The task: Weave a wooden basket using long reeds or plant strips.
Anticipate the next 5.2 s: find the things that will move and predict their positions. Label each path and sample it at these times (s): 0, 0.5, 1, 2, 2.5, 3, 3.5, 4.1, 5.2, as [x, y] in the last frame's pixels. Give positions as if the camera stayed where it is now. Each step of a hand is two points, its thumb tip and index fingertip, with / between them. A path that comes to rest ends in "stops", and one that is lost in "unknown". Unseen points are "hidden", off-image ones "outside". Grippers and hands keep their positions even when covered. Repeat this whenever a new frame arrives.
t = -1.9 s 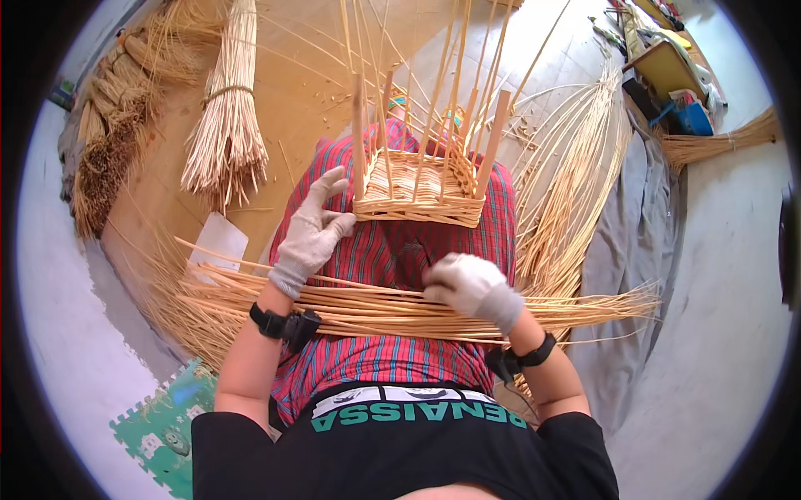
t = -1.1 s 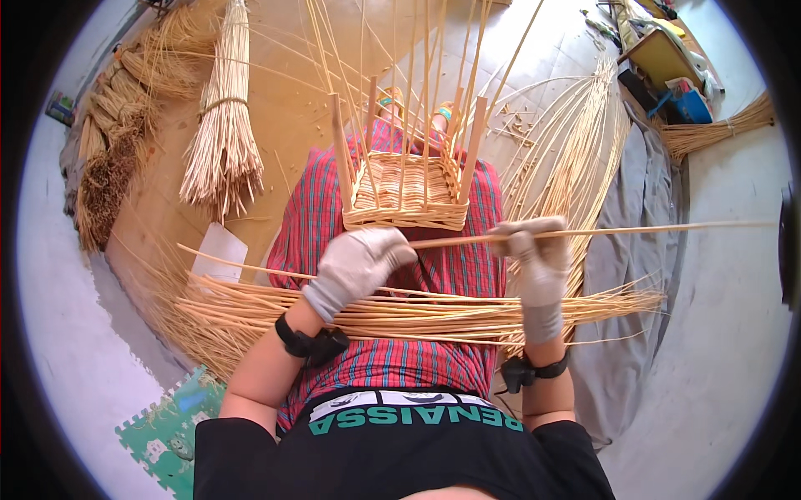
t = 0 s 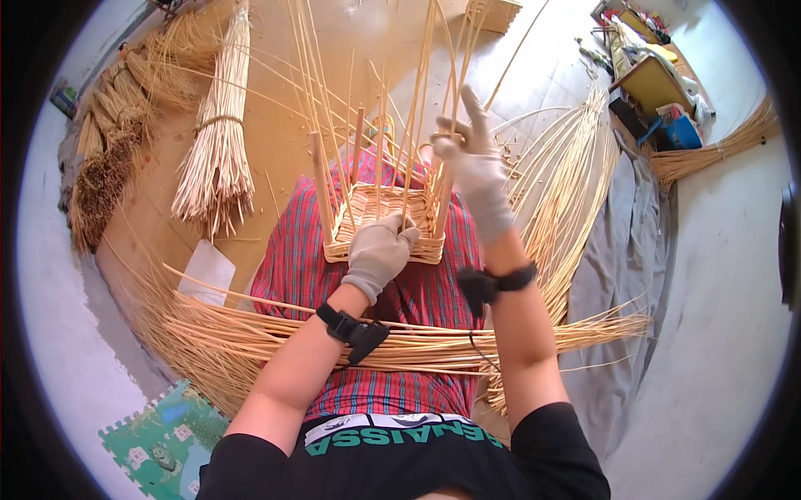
partly woven wicker basket: [386, 221] [378, 224] [376, 220] [371, 219] [398, 222] [392, 197] [393, 225] [388, 219] [385, 224]
single long reed: [453, 94] [549, 231] [584, 177] [363, 189] [254, 207] [579, 114] hidden hidden hidden
single long reed: [388, 325] [388, 325] [388, 325] [388, 325] [388, 325] [388, 325] [388, 325] [388, 325] [370, 301]
left hand: [414, 232]/[404, 229] [429, 251]/[441, 203] [414, 242]/[433, 197] [404, 238]/[405, 210] [361, 203]/[366, 215] [534, 165]/[539, 128] [328, 232]/[335, 225] [335, 242]/[347, 224] [321, 285]/[317, 270]
right hand: [447, 145]/[460, 101] [434, 254]/[461, 201] [424, 254]/[442, 197] [369, 257]/[373, 241] [413, 241]/[437, 211] [425, 212]/[438, 205] [443, 214]/[453, 206] [399, 260]/[401, 233] [403, 263]/[397, 244]

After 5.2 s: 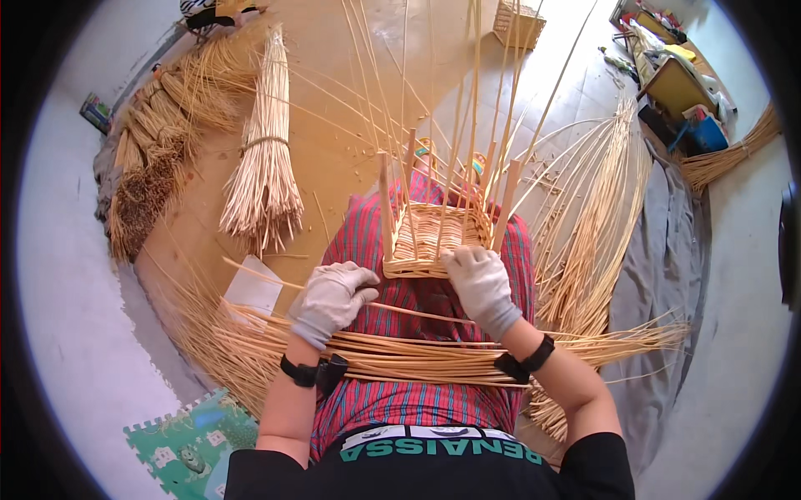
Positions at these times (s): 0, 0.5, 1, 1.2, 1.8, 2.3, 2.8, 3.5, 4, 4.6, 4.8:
single long reed: [419, 314] [428, 299] [416, 292] [422, 291] [424, 292] [467, 276] [565, 264] [597, 301] [484, 108] [598, 224] [568, 248]
left hand: [375, 296]/[371, 282] [390, 293]/[386, 283] [391, 294]/[386, 287] [401, 294]/[395, 287] [396, 293]/[393, 287] [394, 285]/[399, 278] [411, 269]/[404, 234] [452, 256]/[449, 255] [449, 245]/[449, 251] [461, 242]/[452, 246] [431, 271]/[420, 232]
right hand: [453, 275]/[449, 257] [447, 275]/[448, 260] [434, 274]/[440, 256] [443, 278]/[449, 257] [440, 275]/[445, 254] [542, 298]/[514, 285] [577, 262]/[583, 260] [539, 287]/[552, 285] [471, 157]/[498, 119] [552, 249]/[546, 237] [571, 241]/[557, 239]

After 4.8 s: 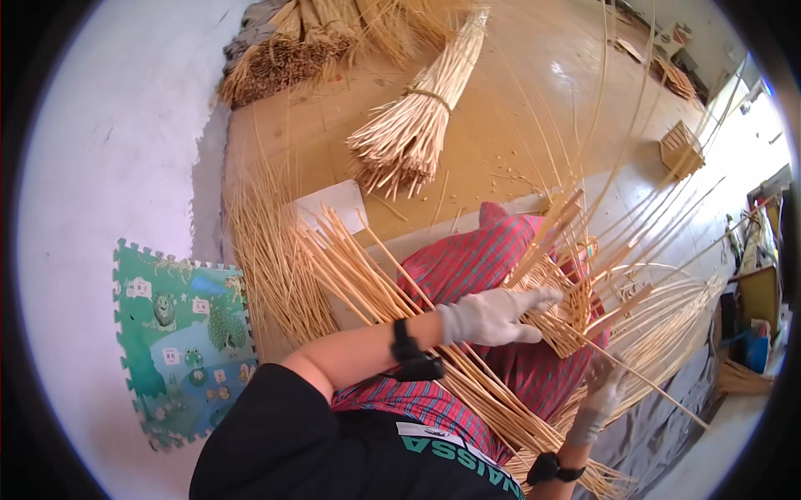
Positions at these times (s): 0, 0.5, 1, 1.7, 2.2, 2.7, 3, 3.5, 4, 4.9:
single long reed: [626, 369] [675, 379] stops
single long reed: hidden hidden hidden [451, 350] [606, 372] [613, 404] [612, 395] [620, 387] [612, 388] [627, 394]
single long reed: hidden [461, 333] [483, 337] [486, 354] [515, 369] stops
left hand: [533, 318]/[543, 280] [406, 268]/[413, 260] [393, 241]/[400, 236] [382, 277]/[383, 280] [441, 260]/[441, 250] [474, 300]/[481, 302] [483, 299]/[482, 299] [500, 309]/[494, 310] [502, 307]/[501, 308] [510, 299]/[507, 305]
right hand: [630, 365]/[621, 356] [493, 356]/[495, 345] [496, 365]/[494, 357] [470, 363]/[471, 356] [584, 353]/[589, 350] [537, 344]/[537, 333] [563, 350]/[556, 343] [579, 357]/[574, 355] [585, 359]/[580, 354] [591, 354]/[586, 349]

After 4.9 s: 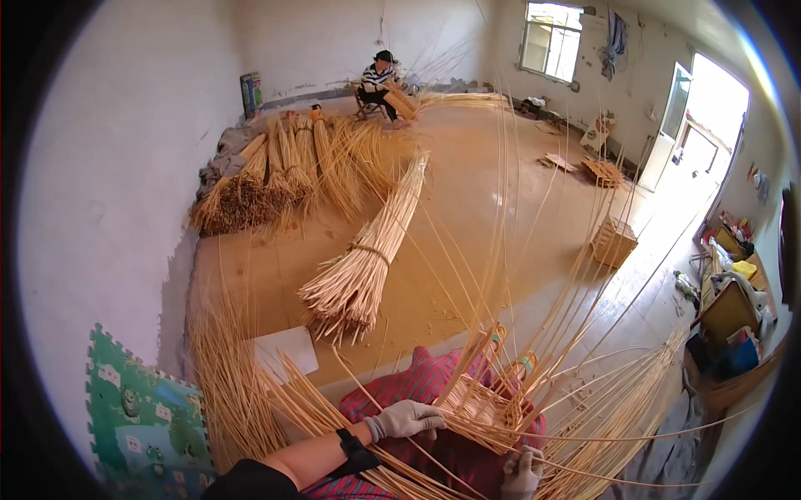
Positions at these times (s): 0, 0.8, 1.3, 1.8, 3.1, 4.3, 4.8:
single long reed: [576, 470] [567, 476] [596, 458] outside [528, 453] [564, 457] [559, 469]
small pruning shears: hidden hidden hidden outside [501, 487] hidden hidden
left hand: [441, 420]/[441, 426] [437, 426]/[437, 431] [488, 425]/[498, 416] [482, 455]/[491, 451] [516, 458]/[520, 457] [420, 404]/[424, 385] [424, 409]/[431, 392]
right hand: [529, 450]/[524, 447] [527, 455]/[524, 455] outside outside [490, 489]/[494, 488] [545, 445]/[550, 441] [523, 455]/[527, 450]

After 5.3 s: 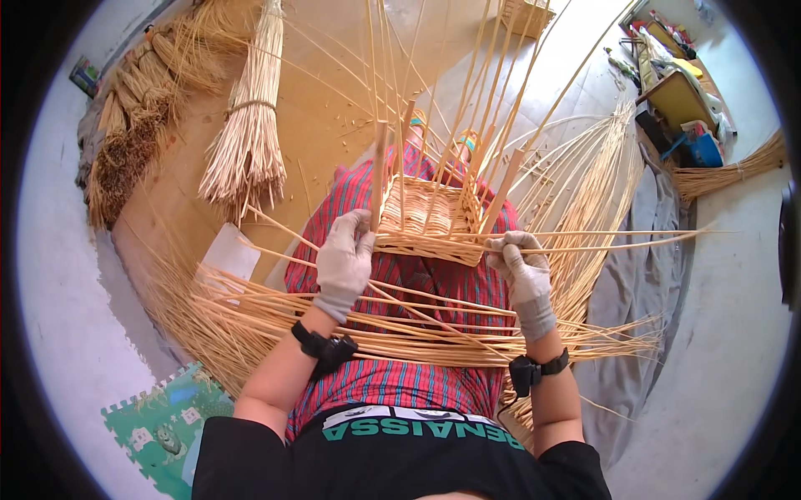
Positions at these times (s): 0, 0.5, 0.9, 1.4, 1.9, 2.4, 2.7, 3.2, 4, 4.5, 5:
single long reed: [588, 232] [588, 232] [588, 232] [588, 232] [588, 232] [596, 218] [488, 85] [519, 132] [554, 200] stops
single long reed: [557, 250] [585, 228] [430, 72] [600, 240] [605, 226] [591, 265] [591, 265] [596, 241] [581, 236] stops
single long reed: [425, 319] [425, 319] [425, 319] [425, 319] [425, 319] [425, 319] [425, 319] [425, 319] [425, 319] [409, 315] [514, 258]
left hand: [373, 237]/[370, 215] [417, 235]/[417, 235] [414, 224]/[411, 229] [428, 234]/[423, 237] [422, 223]/[417, 229] [457, 221]/[455, 224] [455, 228]/[446, 235] [449, 234]/[438, 187] [412, 252]/[425, 220] [377, 256]/[374, 212] [342, 254]/[351, 248]
right hand: [510, 244]/[508, 236] [491, 230]/[490, 221] [399, 129]/[422, 98] [527, 248]/[497, 256] [515, 248]/[492, 252] [538, 228]/[544, 225] [494, 151]/[488, 116] [518, 215]/[521, 202] [433, 182]/[436, 175] [422, 303]/[427, 280] [441, 285]/[435, 260]

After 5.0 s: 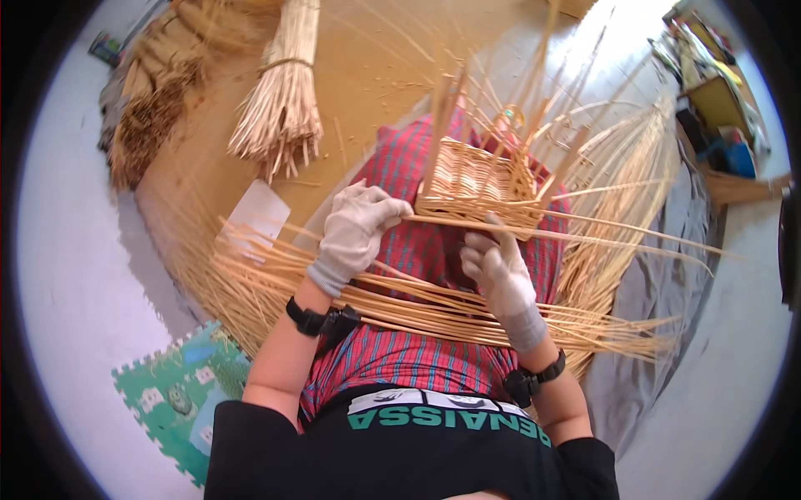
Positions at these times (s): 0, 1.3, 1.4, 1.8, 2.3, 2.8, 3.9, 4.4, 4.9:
single long reed: [563, 236] [489, 368] [533, 356] [592, 237] [638, 238] [610, 242] [614, 254] [617, 254] [617, 249]
left hand: [384, 216]/[394, 210] [404, 142]/[424, 182] [401, 142]/[420, 183] [448, 199]/[436, 192] [425, 218]/[417, 201] [448, 213]/[436, 195] [456, 217]/[443, 195] [450, 216]/[435, 197] [447, 216]/[442, 194]
right hand: [487, 256]/[481, 230] [458, 311]/[464, 305] [480, 301]/[488, 298] [525, 224]/[536, 220] [503, 224]/[515, 218] [515, 230]/[527, 223] [519, 236]/[532, 230] [503, 229]/[510, 226] [505, 231]/[511, 227]

